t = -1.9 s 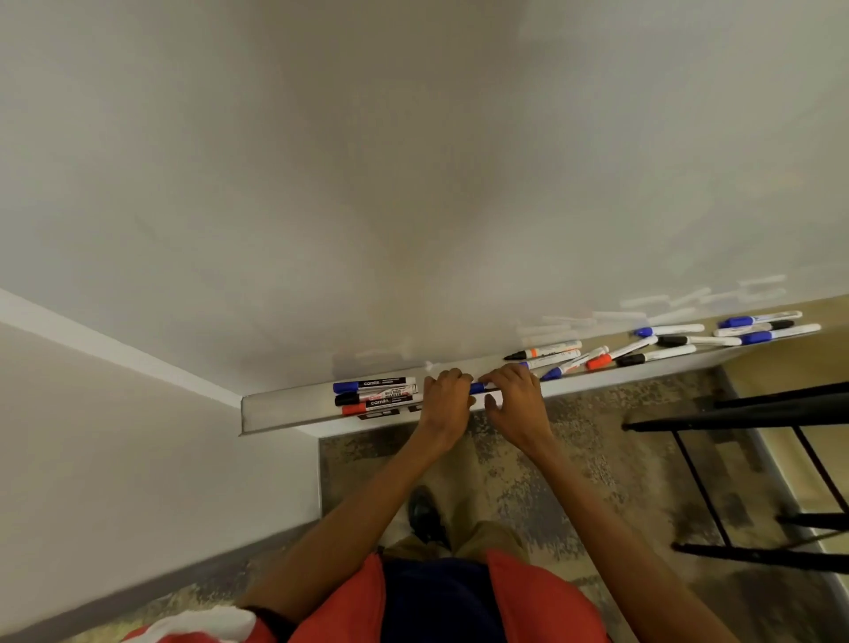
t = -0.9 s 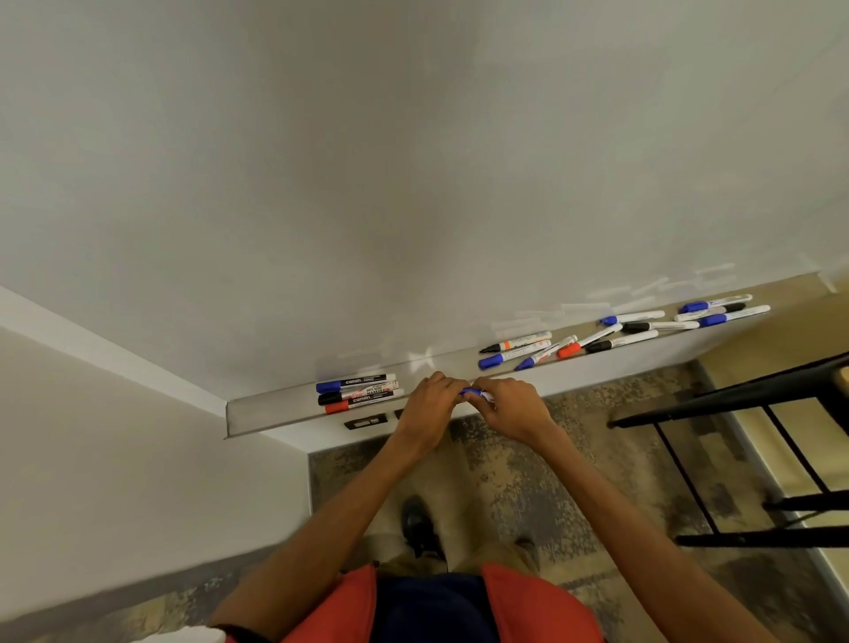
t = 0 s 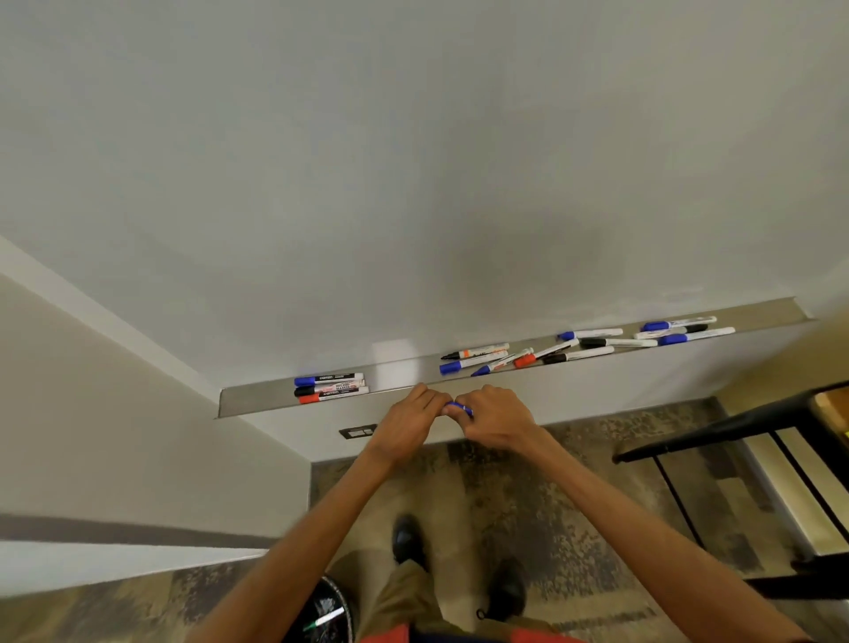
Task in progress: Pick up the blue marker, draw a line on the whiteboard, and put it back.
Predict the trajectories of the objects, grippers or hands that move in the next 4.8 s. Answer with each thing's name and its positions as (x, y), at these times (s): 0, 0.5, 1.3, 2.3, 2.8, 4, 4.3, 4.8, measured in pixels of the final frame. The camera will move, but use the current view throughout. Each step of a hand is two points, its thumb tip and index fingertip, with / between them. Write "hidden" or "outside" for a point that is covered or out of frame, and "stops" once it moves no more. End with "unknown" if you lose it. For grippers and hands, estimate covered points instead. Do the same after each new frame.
white marker with blue tip: (466, 410) (458, 391) (480, 222) hidden hidden hidden outside outside
blue marker cap: (451, 404) (437, 349) (403, 212) hidden hidden hidden hidden hidden
left hand: (438, 413)/(449, 401) (421, 403)/(438, 388) (413, 207)/(411, 220) unknown
right hand: (444, 404)/(470, 421) (435, 389)/(468, 407) (479, 223)/(474, 208) unknown

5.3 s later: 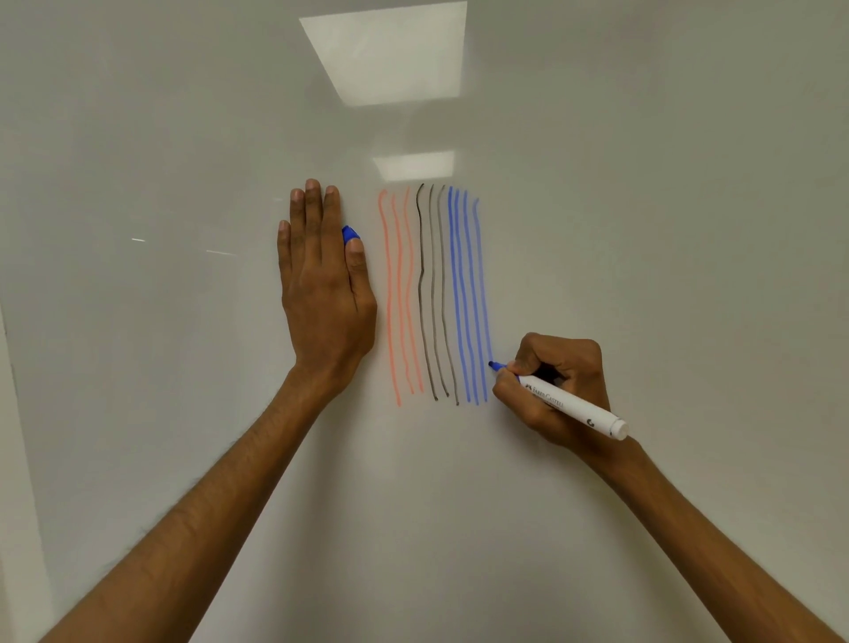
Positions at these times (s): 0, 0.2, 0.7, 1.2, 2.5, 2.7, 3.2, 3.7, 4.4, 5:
white marker with blue tip: (561, 400) (564, 411) (580, 377) (560, 213) (556, 306) (561, 333) (569, 395) (576, 420) (568, 238) (575, 283)
right hand: (503, 366)/(529, 383) (504, 380)/(531, 396) (512, 358)/(537, 373) (501, 187)/(523, 198) (498, 280)/(521, 294) (498, 305)/(522, 316) (506, 364)/(534, 378) (512, 407)/(545, 417) (507, 210)/(537, 220) (511, 266)/(538, 278)

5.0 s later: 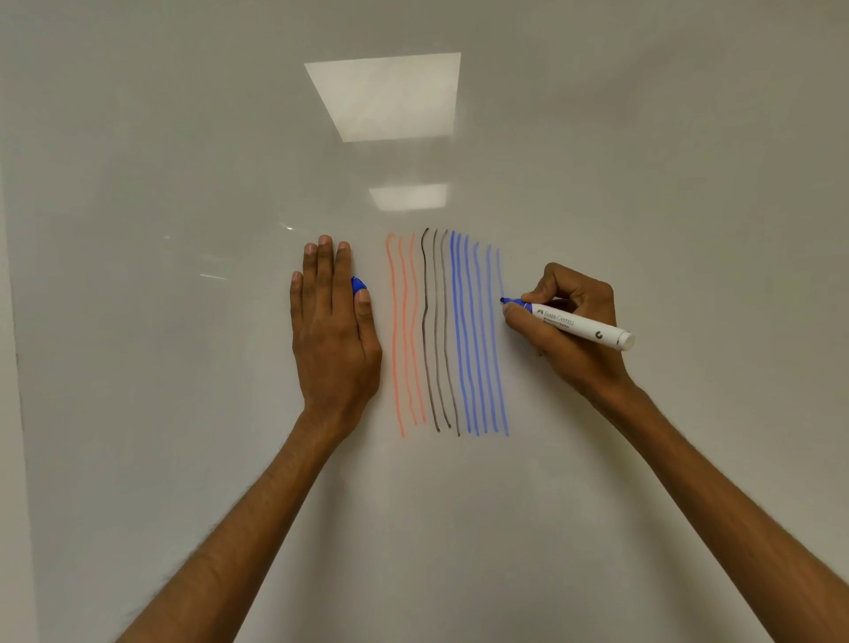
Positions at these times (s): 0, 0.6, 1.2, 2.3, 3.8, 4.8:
white marker with blue tip: (568, 322) (575, 388) (583, 448) outside outside outside
blue marker cap: (358, 285) (358, 287) (359, 291) outside outside outside
left hand: (354, 291)/(330, 247) (353, 293)/(328, 248) (352, 297)/(329, 254) outside outside outside
right hand: (509, 306)/(533, 317) (512, 375)/(542, 384) (520, 437)/(554, 446) outside outside outside

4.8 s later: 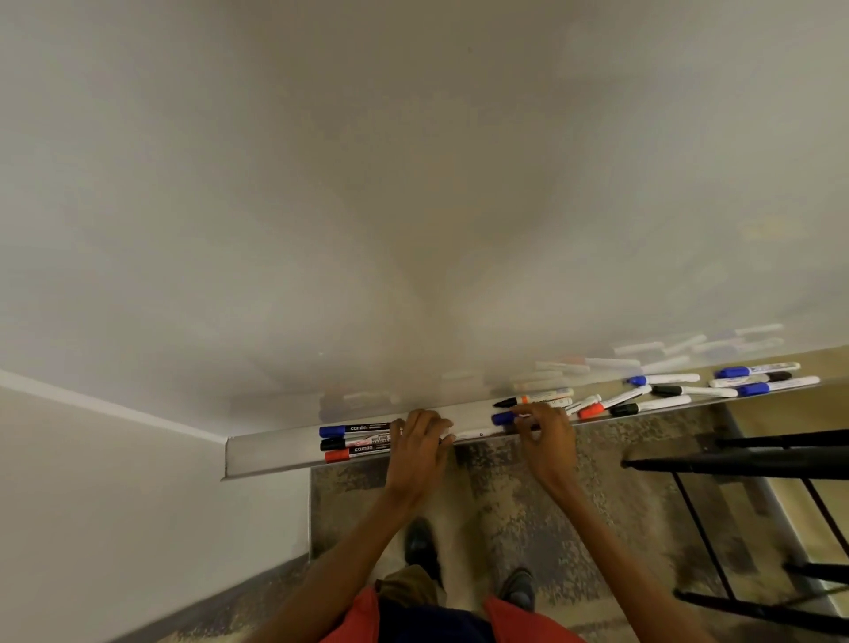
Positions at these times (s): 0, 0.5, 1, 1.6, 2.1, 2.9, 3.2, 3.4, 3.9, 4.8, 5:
white marker with blue tip: (529, 412) (538, 414) (547, 410) (595, 492) (623, 480) (727, 301) outside hidden hidden hidden hidden
blue marker cap: (503, 418) (516, 419) (526, 412) (588, 496) (623, 489) (717, 352) hidden hidden hidden hidden hidden
left hand: (447, 437)/(449, 428) (505, 428)/(505, 422) (513, 418)/(518, 404) (566, 490)/(569, 467) (584, 491)/(603, 469) (655, 318)/(634, 329) unknown
right hand: (520, 420)/(512, 411) (534, 424)/(529, 410) (540, 426)/(534, 408) (591, 499)/(579, 485) (618, 492)/(601, 466) (736, 294)/(741, 266) outside unknown

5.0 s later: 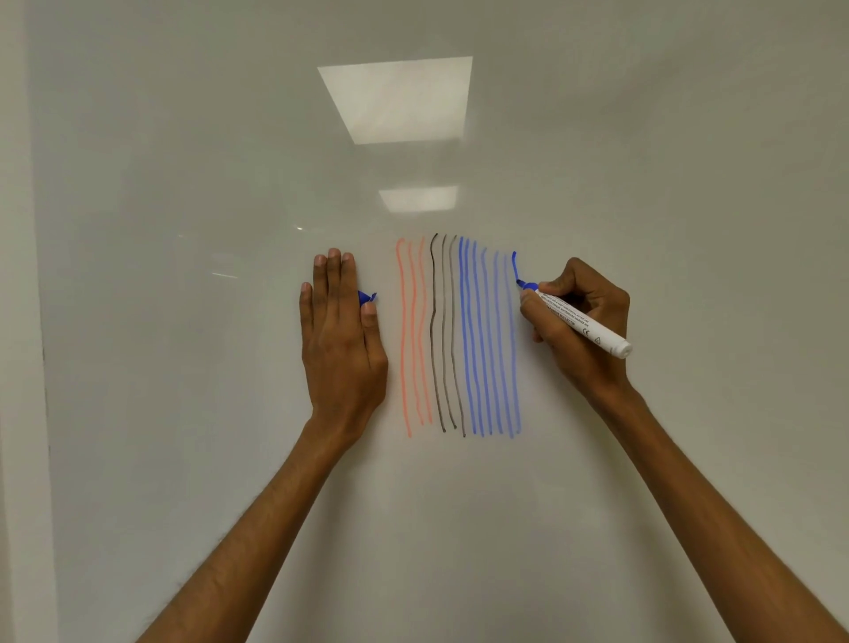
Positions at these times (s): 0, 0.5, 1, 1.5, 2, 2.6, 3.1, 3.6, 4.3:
white marker with blue tip: (576, 320) (588, 375) (595, 425) (598, 454) (611, 323) (589, 276) (596, 326) (602, 375) (609, 436)
blue marker cap: (366, 298) (366, 311) (366, 315) (366, 318) stops
left hand: (359, 304)/(336, 258) (359, 316)/(336, 271) (360, 320)/(335, 275) (359, 322)/(335, 279) stops
right hand: (531, 294)/(553, 309) (536, 348)/(555, 362) (537, 398)/(563, 415) (539, 441)/(575, 450) (554, 299)/(593, 316) (538, 258)/(562, 273) (544, 308)/(571, 322) (547, 356)/(572, 372) (551, 422)/(580, 435)

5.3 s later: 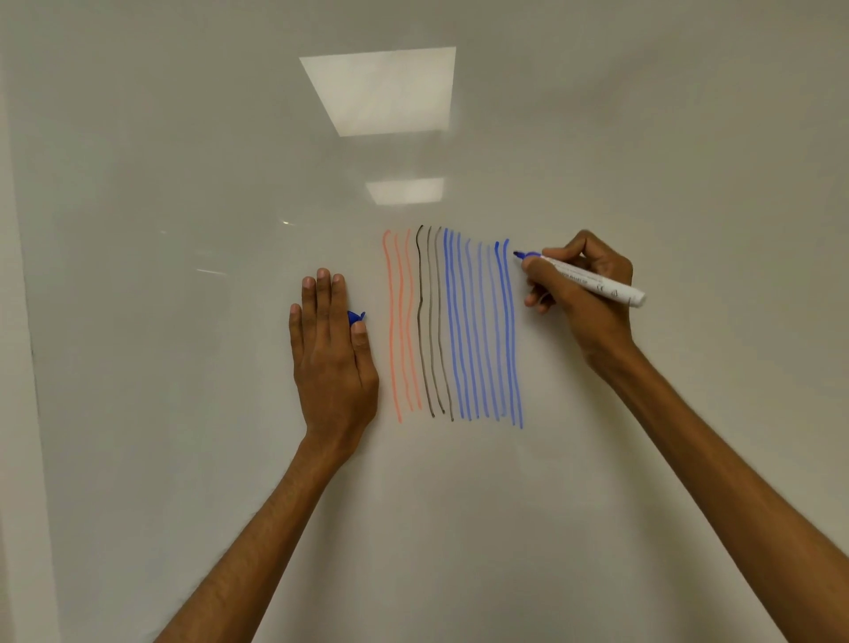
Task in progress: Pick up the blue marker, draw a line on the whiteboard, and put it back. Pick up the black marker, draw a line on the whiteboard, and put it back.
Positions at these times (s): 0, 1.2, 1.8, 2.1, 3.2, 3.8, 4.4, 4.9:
white marker with blue tip: (582, 277) (587, 354) (595, 420) (598, 443) outside outside outside outside
blue marker cap: (356, 317) (355, 321) (356, 324) (353, 327) outside outside outside outside
left hand: (350, 321)/(325, 278) (350, 325)/(325, 283) (351, 328)/(323, 286) (347, 331)/(323, 292) outside outside outside outside
right hand: (530, 262)/(549, 273) (537, 337)/(561, 353) (542, 404)/(571, 419) (543, 426)/(575, 441) outside/(500, 642) outside outside outside

